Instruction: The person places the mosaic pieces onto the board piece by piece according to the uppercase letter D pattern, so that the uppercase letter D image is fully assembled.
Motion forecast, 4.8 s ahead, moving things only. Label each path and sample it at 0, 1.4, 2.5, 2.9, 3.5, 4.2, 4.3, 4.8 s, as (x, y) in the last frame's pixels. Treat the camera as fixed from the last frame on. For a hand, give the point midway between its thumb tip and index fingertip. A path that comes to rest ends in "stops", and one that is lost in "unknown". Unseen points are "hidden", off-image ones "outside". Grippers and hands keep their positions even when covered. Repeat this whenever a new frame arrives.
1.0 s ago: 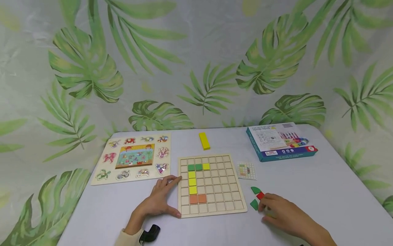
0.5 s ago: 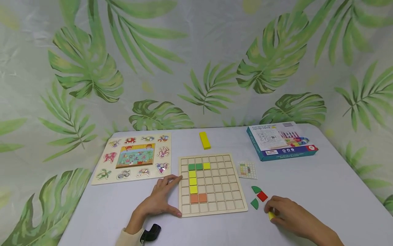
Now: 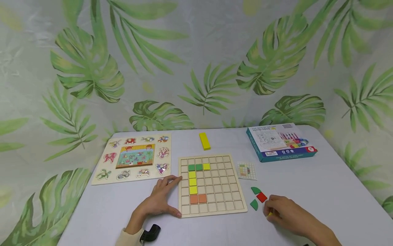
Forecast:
yellow quarter-circle tile: (270, 214) (214, 191) (210, 198) stops
right hand: (267, 217) (217, 189) (212, 198) (213, 196) (211, 196) (215, 195) (219, 195) (243, 201)

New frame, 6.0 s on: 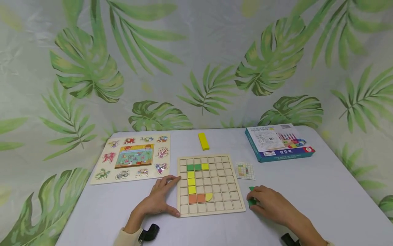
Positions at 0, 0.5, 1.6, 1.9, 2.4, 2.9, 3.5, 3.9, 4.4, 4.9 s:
green quarter-circle tile: (252, 202) (239, 194) (218, 188) stops
right hand: (251, 205) (238, 195) (217, 189) (218, 190) (218, 192) (217, 192) (218, 191) (222, 186) (249, 194) (260, 199)

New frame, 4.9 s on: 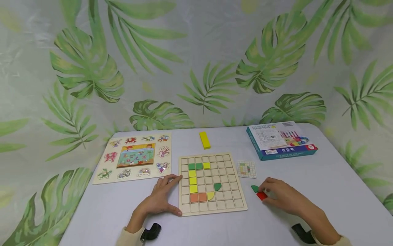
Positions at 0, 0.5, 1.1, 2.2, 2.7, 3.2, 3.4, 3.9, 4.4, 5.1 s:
red square tile: (262, 195) (262, 196) (262, 196) (240, 188) (225, 181) (219, 179) stops
right hand: (261, 198) (262, 198) (262, 199) (240, 189) (226, 183) (220, 180) (219, 181) (218, 181) (221, 180) (223, 178)

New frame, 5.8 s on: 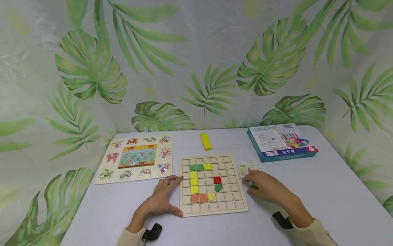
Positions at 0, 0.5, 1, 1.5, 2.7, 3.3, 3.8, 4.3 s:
green quarter-circle tile: (254, 187) (255, 188) (254, 188) (254, 187) (231, 171) (217, 172) stops
right hand: (247, 186) (253, 190) (253, 190) (254, 185) (231, 170) (219, 170) (217, 172) (217, 174)

